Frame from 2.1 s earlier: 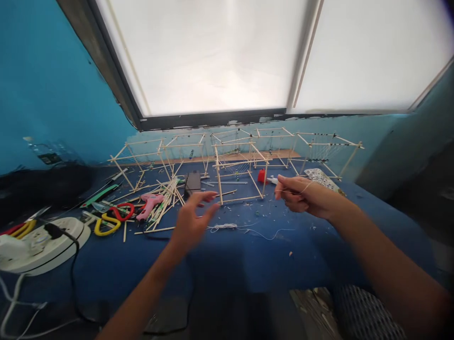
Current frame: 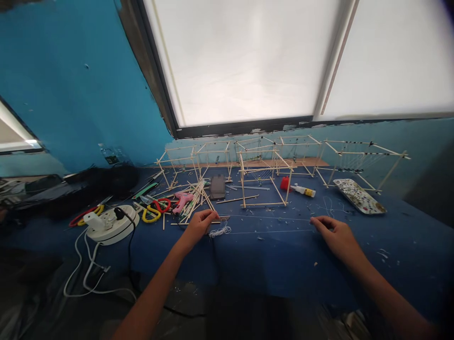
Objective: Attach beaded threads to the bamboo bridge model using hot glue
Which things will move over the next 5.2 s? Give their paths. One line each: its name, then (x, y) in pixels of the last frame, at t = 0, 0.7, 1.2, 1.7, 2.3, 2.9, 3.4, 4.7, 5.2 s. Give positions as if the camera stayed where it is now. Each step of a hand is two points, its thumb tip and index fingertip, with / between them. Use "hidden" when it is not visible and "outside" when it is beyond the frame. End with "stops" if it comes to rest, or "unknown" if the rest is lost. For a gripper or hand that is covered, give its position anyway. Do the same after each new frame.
white thread bundle: (221, 230) (214, 239) (210, 240) (205, 241) (210, 238) (206, 241) (206, 240) hidden (209, 235)
scissors with red and yellow handles: (151, 208) (151, 208) (151, 208) (142, 191) (245, 291) (223, 271) (219, 263) hidden (155, 209)
left hand: (218, 212)/(218, 220) (209, 223)/(212, 231) unknown
right hand: (311, 218)/(311, 224) (276, 220)/(274, 213) (130, 219)/(136, 212) (146, 202)/(152, 207) (260, 297)/outside (226, 273)/(212, 297) (216, 266)/(209, 289) unknown

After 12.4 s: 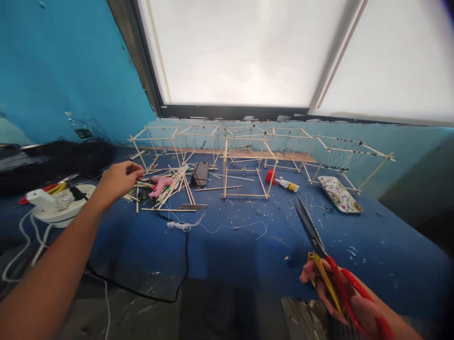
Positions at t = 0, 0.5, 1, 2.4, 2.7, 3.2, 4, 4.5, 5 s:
scissors with red and yellow handles: (313, 247) (304, 236) (287, 228) (212, 208) stops
short piece of white thread: (248, 226) (248, 226) (244, 226) hidden hidden (183, 222) (234, 254) (266, 275) (253, 280)
left hand: (140, 167)/(141, 171) (219, 226)/(221, 220) (217, 223)/(223, 224) (143, 189)/(139, 174) (166, 202)/(170, 188) (149, 196)/(162, 198) (194, 233)/(201, 228) (233, 324)/(246, 317) (222, 310)/(236, 299)

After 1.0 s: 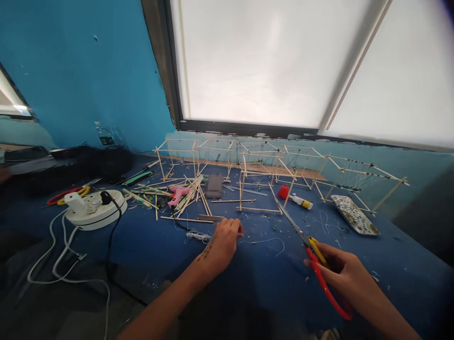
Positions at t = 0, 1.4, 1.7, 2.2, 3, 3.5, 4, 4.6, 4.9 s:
scissors with red and yellow handles: (309, 246) (231, 220) (239, 221) stops
short piece of white thread: (264, 241) hidden hidden (222, 231) (268, 266) (301, 290) (287, 295) (275, 235) (274, 232)
left hand: (237, 235)/(242, 237) (188, 198)/(182, 184) (209, 211)/(211, 198) (195, 205)/(206, 208) (233, 242)/(237, 238) outside (240, 332)/(254, 321) (282, 237)/(285, 239) (274, 234)/(280, 228)
right hand: (307, 268)/(300, 252) (237, 229)/(238, 226) (213, 245)/(216, 215) (235, 251)/(230, 252) (245, 248)/(236, 242) (316, 282)/(304, 282) (299, 279)/(290, 281) (280, 225)/(273, 225) (273, 216)/(269, 213)

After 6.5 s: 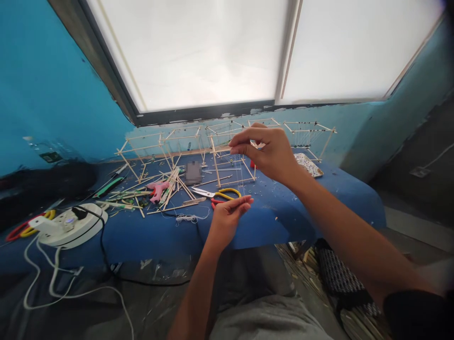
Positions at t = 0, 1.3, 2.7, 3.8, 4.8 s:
short piece of white thread: (239, 175) (226, 218) (241, 213) (241, 226) (239, 228)
small metallic bead: hidden hidden (240, 202) (241, 213) (236, 221)
left hand: (249, 202)/(248, 195) (229, 199)/(228, 198) (248, 205)/(249, 204) (243, 216)/(242, 207) (236, 221)/(237, 217)
right hand: (233, 146)/(229, 150) (258, 190)/(254, 188) (242, 203)/(239, 198) (242, 214)/(241, 212) (243, 219)/(240, 218)

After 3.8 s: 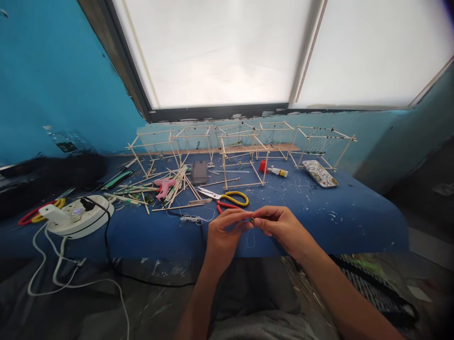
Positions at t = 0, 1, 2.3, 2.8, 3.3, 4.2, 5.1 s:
pink hot glue gun: (164, 186) (164, 186) (164, 186) (154, 186) (165, 168) (197, 175) (214, 189)
short piece of white thread: (250, 234) (249, 237) (216, 255) (184, 263) hidden hidden hidden
small metallic bead: (251, 220) (247, 228) (215, 249) (181, 258) (177, 262) (176, 249) (194, 196)
left hand: (253, 223)/(252, 213) (247, 229)/(248, 225) (213, 247)/(216, 246) (176, 257)/(184, 256) (171, 261)/(182, 257) (171, 244)/(176, 243) (193, 198)/(191, 196)
right hand: (252, 221)/(250, 218) (254, 227)/(250, 225) (226, 196)/(221, 197) (148, 195)/(153, 188) (159, 179)/(163, 173) (198, 189)/(202, 182) (220, 204)/(219, 197)

